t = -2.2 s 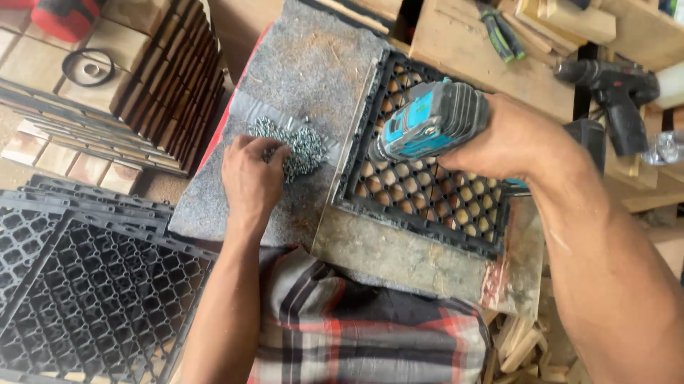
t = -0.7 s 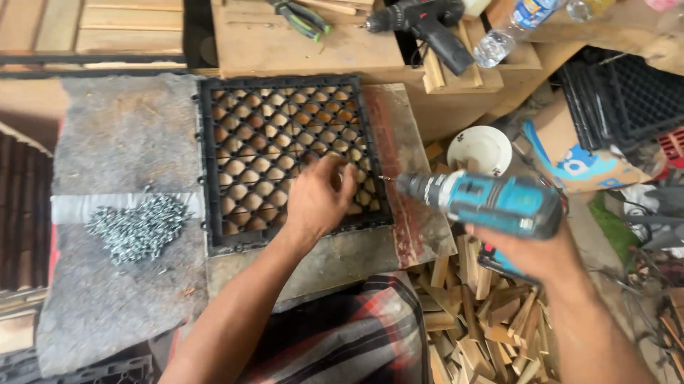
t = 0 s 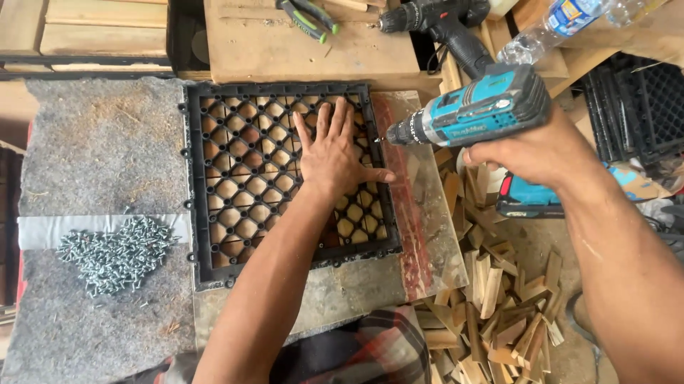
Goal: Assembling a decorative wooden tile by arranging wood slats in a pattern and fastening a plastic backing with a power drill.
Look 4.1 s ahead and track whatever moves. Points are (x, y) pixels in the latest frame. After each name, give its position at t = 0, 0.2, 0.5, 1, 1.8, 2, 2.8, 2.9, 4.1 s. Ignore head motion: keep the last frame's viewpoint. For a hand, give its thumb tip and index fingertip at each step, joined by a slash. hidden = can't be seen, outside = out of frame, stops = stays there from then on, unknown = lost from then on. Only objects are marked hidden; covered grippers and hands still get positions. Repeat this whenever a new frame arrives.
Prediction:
teal cordless drill: (489, 119) (482, 112) (481, 111) (432, 95) (431, 116) (462, 123) (493, 229) (496, 224) (485, 229)
small silver screw: hidden hidden hidden hidden hidden hidden (346, 156) (351, 154) (358, 164)
left hand: (397, 179)/(349, 104) (397, 178)/(351, 105) (394, 175)/(353, 106) (397, 174)/(353, 105) (151, 240)/(116, 220) (128, 240)/(119, 236) (338, 155)/(344, 155) (344, 155)/(352, 156) (349, 155)/(362, 166)
right hand: (466, 158)/(467, 145) (464, 155)/(466, 144) (465, 151)/(468, 144) (435, 134)/(426, 119) (431, 154)/(439, 147) (449, 167)/(449, 148) (458, 221)/(454, 252) (465, 221)/(460, 254) (512, 225)/(475, 199)

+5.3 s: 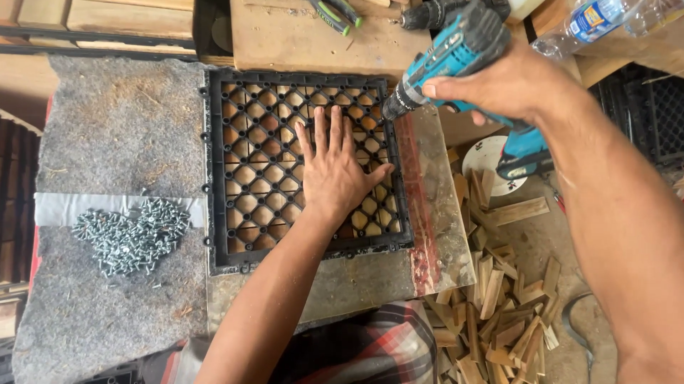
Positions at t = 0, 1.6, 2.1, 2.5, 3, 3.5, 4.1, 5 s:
teal cordless drill: (468, 66) (514, 216) (464, 262) (443, 310) (451, 310) (467, 249) (423, 75) (383, 51)
small silver screw: hidden hidden (322, 193) (328, 223) (330, 216) (337, 204) (315, 113) hidden
left hand: (394, 168)/(346, 116) (104, 215)/(100, 218) (301, 186)/(314, 190) (322, 204)/(336, 213) (319, 204)/(338, 211) (322, 191)/(350, 200) (327, 193)/(287, 155) (150, 217)/(125, 209)
right hand: (430, 97)/(439, 86) (480, 221)/(496, 202) (438, 283)/(447, 265) (417, 318)/(438, 271) (442, 317)/(445, 267) (453, 259)/(455, 245) (396, 117)/(392, 95) (383, 91)/(410, 88)

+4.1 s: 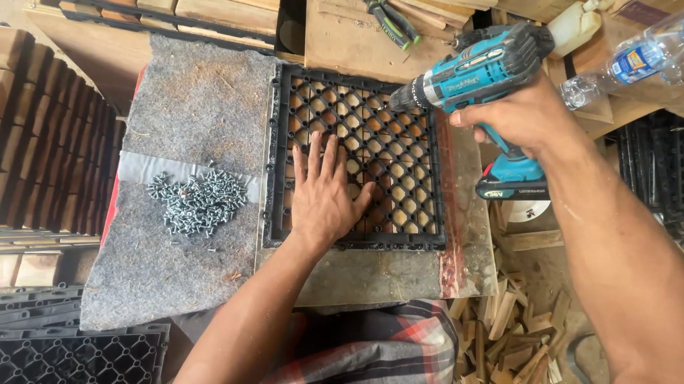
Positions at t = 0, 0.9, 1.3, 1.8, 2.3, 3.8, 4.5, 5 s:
teal cordless drill: (486, 85) (447, 62) (445, 82) (490, 199) (489, 225) (498, 111) (468, 98) (457, 141)
small silver screw: hidden hidden hidden hidden (363, 159) (391, 141) hidden hidden
left hand: (374, 183)/(340, 145) (212, 184)/(190, 174) (215, 179)/(194, 165) (281, 150)/(290, 159) (353, 148)/(361, 156) (369, 175)/(349, 153) (273, 160)/(242, 145) (203, 179)/(195, 175)
right hand: (454, 120)/(454, 100) (439, 98)/(468, 97) (438, 126)/(433, 100) (451, 212)/(462, 188) (458, 237)/(455, 217) (480, 152)/(486, 154) (462, 145)/(468, 138) (449, 192)/(457, 163)

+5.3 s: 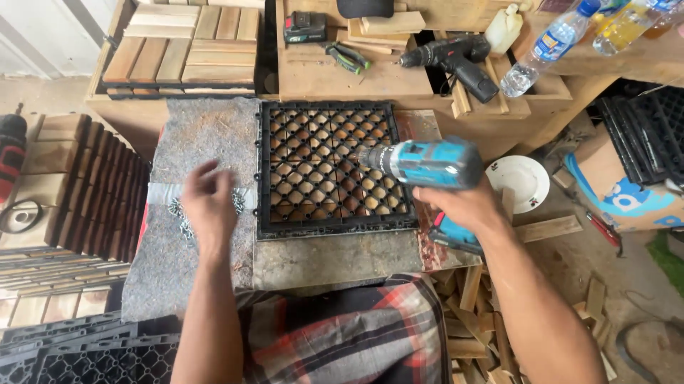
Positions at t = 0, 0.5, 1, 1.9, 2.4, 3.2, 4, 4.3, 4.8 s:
teal cordless drill: (436, 173) (427, 202) (436, 161) (390, 120) (391, 153) (434, 212) (452, 133) (432, 126) (419, 121)
small silver screw: hidden (329, 173) (350, 171) hidden hidden hidden hidden hidden hidden
small silver screw: hidden hidden hidden hidden hidden (339, 177) (370, 159) hidden hidden
left hand: (229, 169)/(216, 162) (321, 165)/(328, 175) (335, 175)/(324, 173) (225, 203)/(189, 205) (199, 198)/(192, 201) (330, 167)/(337, 180) (357, 195)/(350, 191) (355, 197)/(349, 192) (270, 173)/(259, 165)
right hand: (410, 192)/(419, 190) (407, 219)/(411, 205) (419, 189)/(424, 165) (395, 157)/(400, 156) (381, 189)/(392, 159) (407, 221)/(421, 226) (444, 162)/(442, 157) (430, 159)/(430, 154) (427, 154)/(437, 151)

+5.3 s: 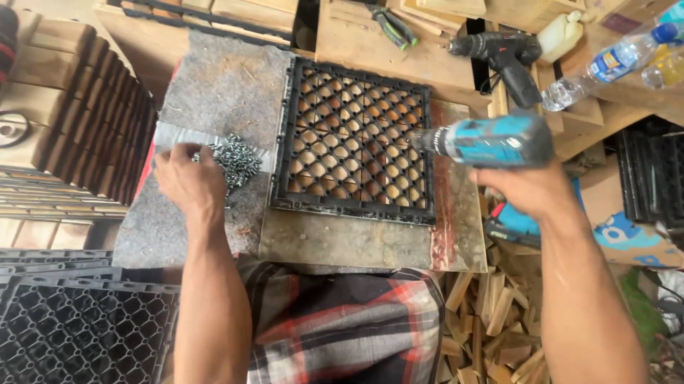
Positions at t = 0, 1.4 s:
teal cordless drill: (494, 151) (459, 167)
left hand: (208, 149)/(200, 149) (336, 160)/(315, 167)
right hand: (471, 175)/(475, 158) (440, 199)/(433, 171)

